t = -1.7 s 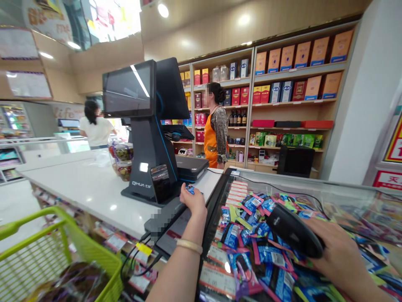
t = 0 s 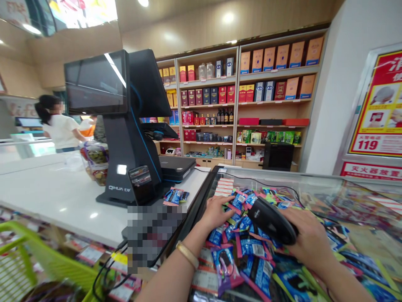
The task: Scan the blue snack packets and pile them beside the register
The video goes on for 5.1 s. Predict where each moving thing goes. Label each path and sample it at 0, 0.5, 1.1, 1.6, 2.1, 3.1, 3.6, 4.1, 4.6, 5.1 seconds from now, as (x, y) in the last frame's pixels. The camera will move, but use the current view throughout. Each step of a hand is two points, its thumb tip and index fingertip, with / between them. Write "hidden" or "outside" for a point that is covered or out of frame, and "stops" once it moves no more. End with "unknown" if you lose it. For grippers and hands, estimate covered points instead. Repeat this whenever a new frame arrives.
blue snack packet with pink ends: (236, 202) (235, 199) (229, 189) (175, 182) (163, 195) (163, 195) (163, 195) (163, 195) (163, 195) hidden
blue snack packet with green ends: hidden hidden (213, 214) (213, 214) (213, 214) (218, 208) (219, 193) (222, 188) (221, 188) (170, 182)
left hand: (234, 212)/(236, 199) (233, 205)/(230, 200) (229, 198)/(221, 194) (183, 184)/(174, 187) (210, 192)/(209, 188) (223, 210)/(222, 208) (214, 191)/(211, 194) (217, 195)/(219, 193) (217, 194)/(219, 193) (177, 184)/(170, 185)

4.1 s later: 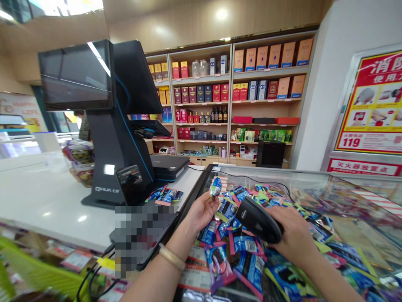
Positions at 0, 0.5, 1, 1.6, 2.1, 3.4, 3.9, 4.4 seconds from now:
blue snack packet with green ends: (215, 186) (215, 186) (161, 182) (150, 193) stops
blue snack packet with pink ends: hidden hidden (207, 213) (209, 207) (211, 203) (218, 193) (194, 182) (166, 191)
left hand: (211, 193)/(212, 192) (211, 192)/(212, 191) (170, 184)/(163, 184) (210, 206)/(206, 199) (215, 211)/(211, 193) (220, 201)/(219, 188) (202, 186)/(199, 185) (178, 187)/(179, 184)
right hand: (266, 225)/(261, 214) (267, 224)/(262, 214) (272, 227)/(266, 213) (276, 222)/(268, 212) (274, 223)/(267, 212) (266, 227)/(259, 218) stops

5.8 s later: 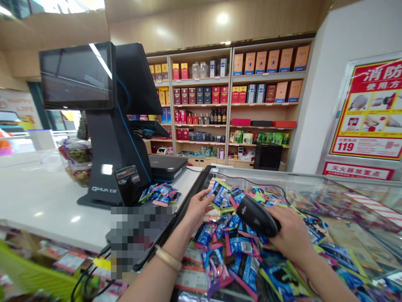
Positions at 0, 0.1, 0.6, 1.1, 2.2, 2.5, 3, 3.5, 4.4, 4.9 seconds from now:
blue snack packet with green ends: (219, 195) (219, 196) (211, 189) (184, 194) (185, 194) (185, 194) (185, 194) (185, 194) hidden hidden
blue snack packet with pink ends: (204, 234) (204, 234) (204, 234) (204, 234) (205, 235) (209, 214) (211, 206) (214, 205) (184, 191) (186, 191)
left hand: (217, 195)/(214, 190) (217, 195)/(214, 191) (209, 193)/(207, 192) (191, 192)/(188, 189) (208, 234)/(204, 224) (215, 207)/(208, 202) (214, 194)/(213, 196) (216, 194)/(215, 196) (190, 192)/(188, 188) (224, 228)/(224, 211)
right hand: (269, 224)/(261, 213) (270, 223)/(261, 213) (269, 223)/(261, 214) (267, 225)/(260, 215) (268, 225)/(260, 214) (268, 225)/(260, 213) (263, 228)/(257, 216) (264, 229)/(256, 218) (261, 230)/(259, 217) (267, 225)/(261, 213)

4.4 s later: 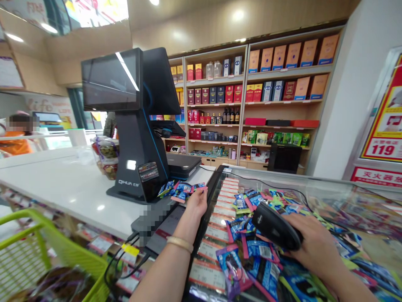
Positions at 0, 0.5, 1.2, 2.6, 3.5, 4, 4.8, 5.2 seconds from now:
blue snack packet with pink ends: (236, 229) (236, 229) (241, 224) (228, 194) (193, 185) stops
blue snack packet with pink ends: hidden hidden hidden (244, 229) (244, 229) (244, 227) (234, 196) (234, 196)
left hand: (204, 190)/(202, 185) (239, 228)/(238, 211) (235, 235)/(235, 217) (234, 197)/(229, 192) (220, 191)/(218, 190) (246, 239)/(238, 230) (238, 201)/(226, 189) (230, 191)/(227, 190)
right hand: (281, 234)/(278, 220) (287, 230)/(280, 217) (286, 231)/(279, 218) (287, 231)/(278, 219) (291, 230)/(280, 218) (291, 229)/(280, 217) (285, 231)/(279, 217) (289, 230)/(279, 219)

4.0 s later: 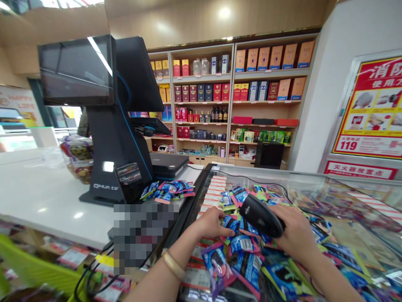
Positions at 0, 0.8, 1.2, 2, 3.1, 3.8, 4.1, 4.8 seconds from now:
black handheld barcode scanner: (261, 216) (261, 217) (260, 218) (261, 218) (261, 218) (261, 219) (257, 231) (257, 227)
blue snack packet with pink ends: (230, 224) (220, 194) (220, 195) (194, 182) (186, 188) stops
blue snack packet with purple-pink edges: (218, 266) (218, 266) (218, 266) (218, 266) (218, 266) (202, 199) (212, 205) (210, 201)
left hand: (232, 236)/(225, 228) (224, 199)/(212, 188) (216, 190)/(214, 189) (193, 181)/(191, 183) (217, 250)/(215, 248) (210, 190)/(209, 191) (216, 193)/(212, 194) (212, 193)/(211, 194)
right hand: (273, 222)/(263, 212) (267, 225)/(262, 212) (271, 224)/(262, 214) (272, 225)/(262, 214) (269, 224)/(262, 213) (267, 226)/(262, 213) (262, 231)/(256, 223) (263, 232)/(257, 224)

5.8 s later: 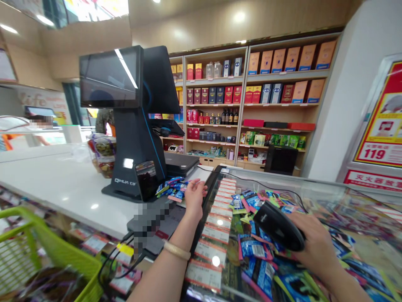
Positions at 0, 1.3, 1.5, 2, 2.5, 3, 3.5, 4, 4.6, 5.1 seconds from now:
black handheld barcode scanner: (278, 226) (276, 223) (275, 223) (270, 224) (273, 225) (274, 226) (280, 220) (278, 221) (281, 218) (273, 220)
blue snack packet with green ends: (237, 203) (232, 204) (232, 202) (236, 197) (233, 195) (182, 178) (183, 184) stops
blue snack packet with pink ends: (254, 248) (254, 248) (254, 248) (254, 248) (254, 248) (254, 248) (254, 248) (254, 248) (238, 206) (232, 188)
left hand: (204, 182)/(200, 181) (232, 214)/(234, 197) (232, 211)/(232, 194) (236, 210)/(235, 190) (235, 205)/(230, 189) (192, 181)/(184, 173) (218, 192)/(217, 183) (248, 264)/(247, 239) (238, 218)/(238, 200) (234, 197)/(226, 185)
right hand: (283, 235)/(279, 220) (286, 230)/(278, 218) (286, 230)/(277, 218) (283, 232)/(273, 222) (284, 232)/(275, 222) (283, 234)/(276, 221) (289, 229)/(282, 216) (289, 228)/(281, 216) (290, 226)/(283, 215) (279, 226)/(276, 217)

